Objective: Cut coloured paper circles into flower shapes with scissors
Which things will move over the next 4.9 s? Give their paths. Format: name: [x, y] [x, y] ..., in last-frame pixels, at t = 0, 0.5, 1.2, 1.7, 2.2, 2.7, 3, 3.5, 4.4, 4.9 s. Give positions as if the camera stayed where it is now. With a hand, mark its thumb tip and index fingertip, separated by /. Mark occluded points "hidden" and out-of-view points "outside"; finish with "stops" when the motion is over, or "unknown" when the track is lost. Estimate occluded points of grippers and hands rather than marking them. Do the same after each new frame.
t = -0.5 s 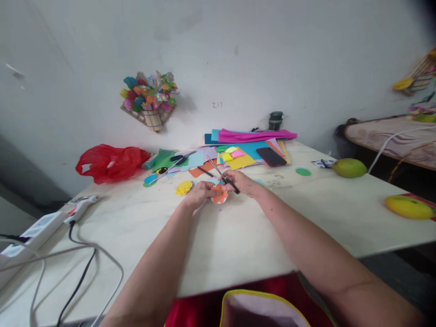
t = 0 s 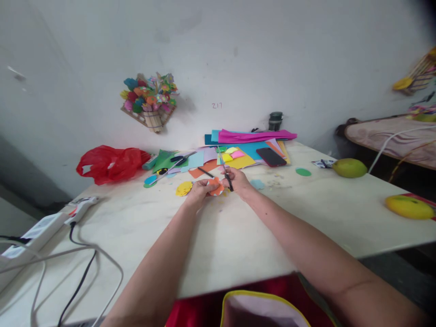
black-handled scissors: [226, 174] [229, 173] [234, 177] [226, 179] [229, 173] [230, 184] stops
left hand: [220, 186]/[218, 186] [217, 182]/[215, 183] [217, 188]/[216, 187] [224, 193]/[224, 190] [217, 183]/[217, 183] [213, 180]/[212, 179] stops
right hand: [220, 182]/[223, 174] [221, 179]/[224, 174] [228, 186]/[229, 182] [220, 187]/[221, 177] [221, 180]/[224, 173] [224, 190]/[230, 192] [224, 190]/[229, 191] [223, 193]/[227, 191] stops

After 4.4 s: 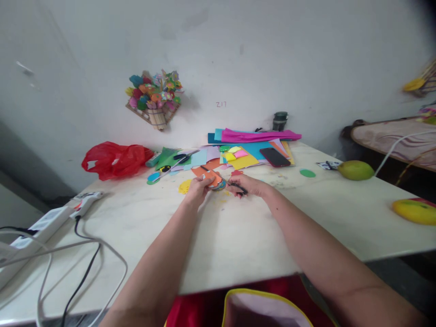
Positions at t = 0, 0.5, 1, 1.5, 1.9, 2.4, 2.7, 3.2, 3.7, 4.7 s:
black-handled scissors: [232, 184] [232, 185] [230, 184] [228, 181] [226, 180] [224, 181] [223, 181] [222, 182] [234, 172] [234, 172]
orange paper flower cutout: [213, 180] [213, 179] [213, 177] [213, 175] [212, 174] [211, 174] [211, 173] [210, 173] [213, 176] [222, 186]
left hand: [216, 178]/[215, 176] [215, 178]/[215, 176] [215, 176]/[215, 174] [215, 173]/[213, 174] [215, 173]/[211, 174] [214, 172]/[210, 177] [214, 172]/[211, 178] [214, 172]/[210, 180] [216, 174]/[214, 174] [225, 185]/[224, 186]
right hand: [226, 188]/[229, 189] [225, 189]/[228, 189] [224, 188]/[226, 188] [223, 184]/[226, 187] [220, 182]/[224, 187] [217, 181]/[221, 186] [215, 180]/[220, 186] [212, 182]/[217, 185] [223, 173]/[229, 172] [227, 181]/[228, 172]

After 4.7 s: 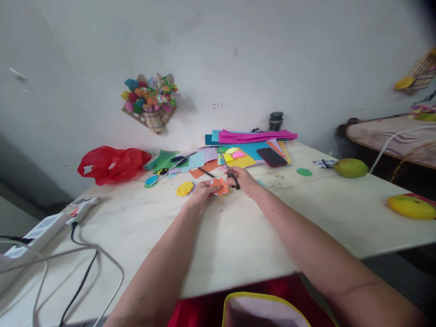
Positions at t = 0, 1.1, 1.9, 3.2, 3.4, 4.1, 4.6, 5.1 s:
black-handled scissors: [231, 174] [229, 178] [228, 183] [226, 184] [227, 184] [226, 185] [224, 183] [221, 182]
orange paper flower cutout: [219, 187] [209, 181] [209, 181] [209, 181] [210, 181] [209, 180] stops
left hand: [222, 187]/[222, 187] [213, 178]/[211, 178] [212, 178]/[211, 179] [213, 178]/[211, 178] [213, 178]/[212, 178] [212, 178]/[211, 177] [212, 175]/[209, 176] [211, 175]/[206, 180]
right hand: [225, 182]/[226, 174] [221, 181]/[227, 184] [221, 187]/[227, 191] [220, 191]/[224, 191] [219, 190]/[225, 191] [219, 190]/[223, 190] [218, 187]/[222, 189] [214, 184]/[219, 188]

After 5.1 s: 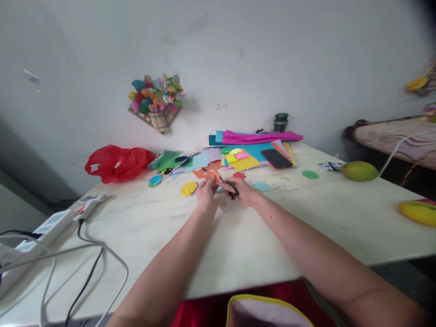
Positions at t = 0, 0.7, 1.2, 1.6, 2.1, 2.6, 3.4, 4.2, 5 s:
black-handled scissors: [225, 183] [223, 185] [223, 184] [236, 174] [234, 175] [231, 177] [233, 180] [231, 186] [231, 187]
orange paper flower cutout: [213, 178] [212, 177] [213, 177] [216, 180] [221, 186] [218, 183] [213, 181] stops
left hand: [215, 176]/[210, 181] [214, 176]/[209, 183] [215, 175]/[210, 181] [221, 177]/[218, 178] [225, 185]/[223, 187] [222, 181]/[220, 181] [216, 179]/[215, 179] stops
right hand: [218, 184]/[223, 189] [213, 183]/[218, 188] [214, 186]/[219, 186] [225, 176]/[231, 173] [228, 182]/[229, 175] [225, 182]/[227, 176] [225, 184]/[231, 189] [223, 191]/[229, 193] [223, 192]/[229, 193]

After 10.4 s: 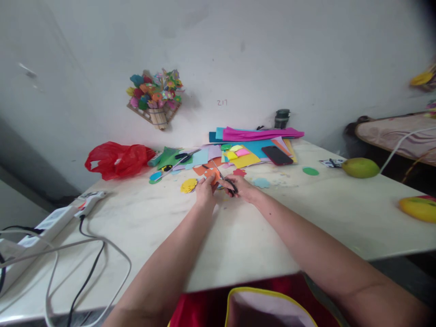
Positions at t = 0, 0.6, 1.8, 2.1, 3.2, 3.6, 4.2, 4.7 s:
black-handled scissors: [226, 180] [224, 182] [234, 173] [233, 174] [232, 181] stops
orange paper flower cutout: [213, 175] [213, 174] [221, 183] [219, 180] [213, 177] stops
left hand: [214, 174]/[211, 176] [215, 173]/[210, 178] [225, 184]/[222, 184] [223, 179]/[221, 179] [217, 174]/[215, 176] stops
right hand: [218, 181]/[223, 186] [213, 183]/[220, 185] [228, 180]/[229, 172] [224, 177]/[229, 172] [223, 186]/[230, 188] stops

